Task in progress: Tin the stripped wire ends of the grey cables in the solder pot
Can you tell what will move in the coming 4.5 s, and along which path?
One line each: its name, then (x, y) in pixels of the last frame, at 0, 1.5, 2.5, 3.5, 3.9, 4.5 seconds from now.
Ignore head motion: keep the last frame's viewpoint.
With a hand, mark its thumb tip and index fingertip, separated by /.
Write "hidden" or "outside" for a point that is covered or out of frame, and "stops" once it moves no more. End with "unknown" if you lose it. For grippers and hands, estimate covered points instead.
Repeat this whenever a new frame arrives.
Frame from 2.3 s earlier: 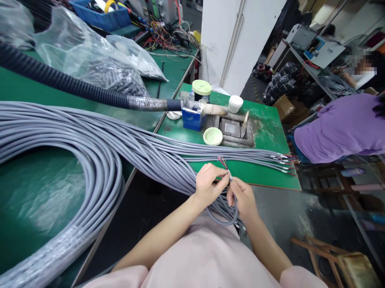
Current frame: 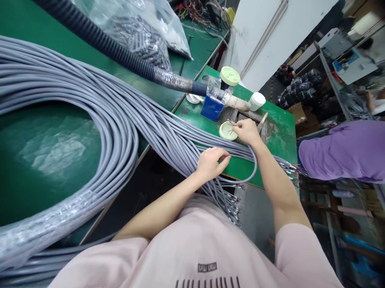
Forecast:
grey cable with stripped wire ends: (255, 164) (258, 152) (256, 188) (245, 201) (241, 216) (233, 216)
left hand: (229, 157)/(229, 159) (230, 158)/(230, 160) (237, 161)/(235, 157) (247, 169)/(247, 178) (256, 193)/(252, 205) (251, 194)/(243, 207)
right hand: (237, 128)/(236, 132) (251, 124)/(251, 125) (247, 152)/(246, 159) (247, 174)/(249, 161) (259, 178)/(250, 175) (277, 172)/(268, 172)

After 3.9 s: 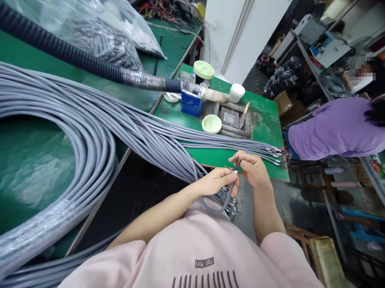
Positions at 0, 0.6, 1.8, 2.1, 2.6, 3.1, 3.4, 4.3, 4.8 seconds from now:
grey cable with stripped wire ends: (227, 200) (221, 202) (224, 194) (224, 192) (227, 183) (254, 130) (245, 125) (239, 125) (238, 122)
left hand: (239, 176)/(238, 189) (236, 179)/(231, 193) (234, 173)/(236, 176) (229, 165)/(233, 170) (220, 150)/(226, 154) (198, 139)/(202, 139) (198, 139)/(202, 139) (199, 139)/(203, 139) (196, 139)/(197, 134)
right hand: (240, 162)/(232, 160) (256, 153)/(248, 155) (229, 154)/(229, 156) (233, 151)/(231, 154) (226, 166)/(220, 159) (234, 117)/(229, 113) (223, 114)/(220, 111) (219, 112)/(217, 112) unknown

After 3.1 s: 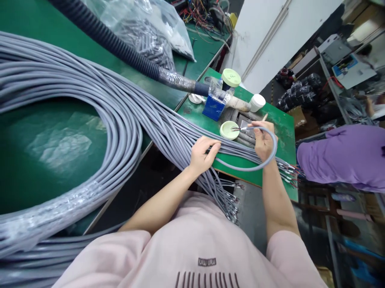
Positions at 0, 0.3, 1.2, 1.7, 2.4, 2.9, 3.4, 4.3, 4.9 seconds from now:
grey cable with stripped wire ends: (275, 146) (265, 139) (258, 138) (256, 133) (255, 129) (282, 157) (249, 197) (242, 204) (239, 205)
left hand: (218, 145)/(221, 144) (218, 144)/(221, 145) (219, 145)/(222, 145) (216, 145)/(217, 140) (217, 145)/(220, 141) (219, 146)/(222, 143) (242, 162)/(243, 170) (245, 172)/(238, 181) (244, 169)/(236, 181)
right hand: (256, 130)/(251, 124) (245, 124)/(241, 120) (241, 122)/(238, 120) unknown

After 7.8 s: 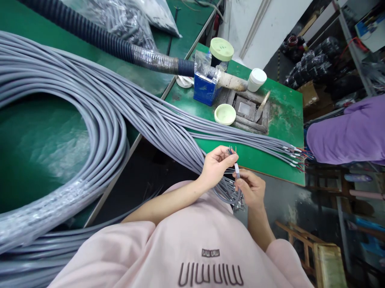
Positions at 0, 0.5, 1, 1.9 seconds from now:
grey cable with stripped wire ends: (239, 193) (241, 191) (248, 184) (257, 150)
left hand: (238, 155)/(232, 158) (237, 156)/(234, 155) (232, 153)/(232, 141) (216, 135)/(218, 132)
right hand: (237, 180)/(233, 178) (238, 171)/(237, 156) (240, 155)/(238, 143) (231, 118)/(229, 116)

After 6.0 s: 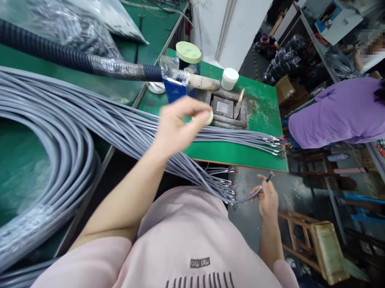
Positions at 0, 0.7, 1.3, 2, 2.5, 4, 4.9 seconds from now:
grey cable with stripped wire ends: (251, 197) (252, 147) (246, 145) stops
grey cable with stripped wire ends: hidden hidden (225, 187) (223, 197) (222, 198) (228, 173) (236, 168)
right hand: (263, 183)/(258, 179) (238, 154)/(230, 149) (221, 185)/(213, 184) (223, 182)/(216, 186) (220, 183)/(214, 187) (221, 168)/(221, 160) (226, 132)/(226, 138)

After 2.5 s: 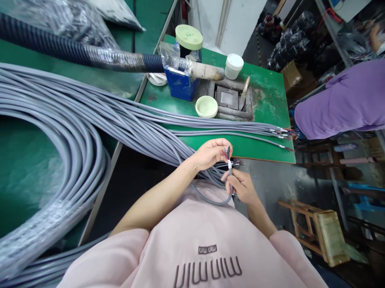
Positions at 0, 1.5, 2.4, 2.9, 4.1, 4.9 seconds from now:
grey cable with stripped wire ends: (230, 190) (236, 167) (244, 161) (242, 138) (244, 124) (243, 124)
left hand: (231, 149)/(229, 152) (232, 160)/(231, 157) (219, 139)/(220, 139) (213, 139)/(213, 140) stops
right hand: (228, 176)/(222, 180) (228, 162)/(228, 153) (233, 124)/(233, 130) (211, 103)/(214, 106) (235, 94)/(237, 96) (234, 95)/(236, 97)

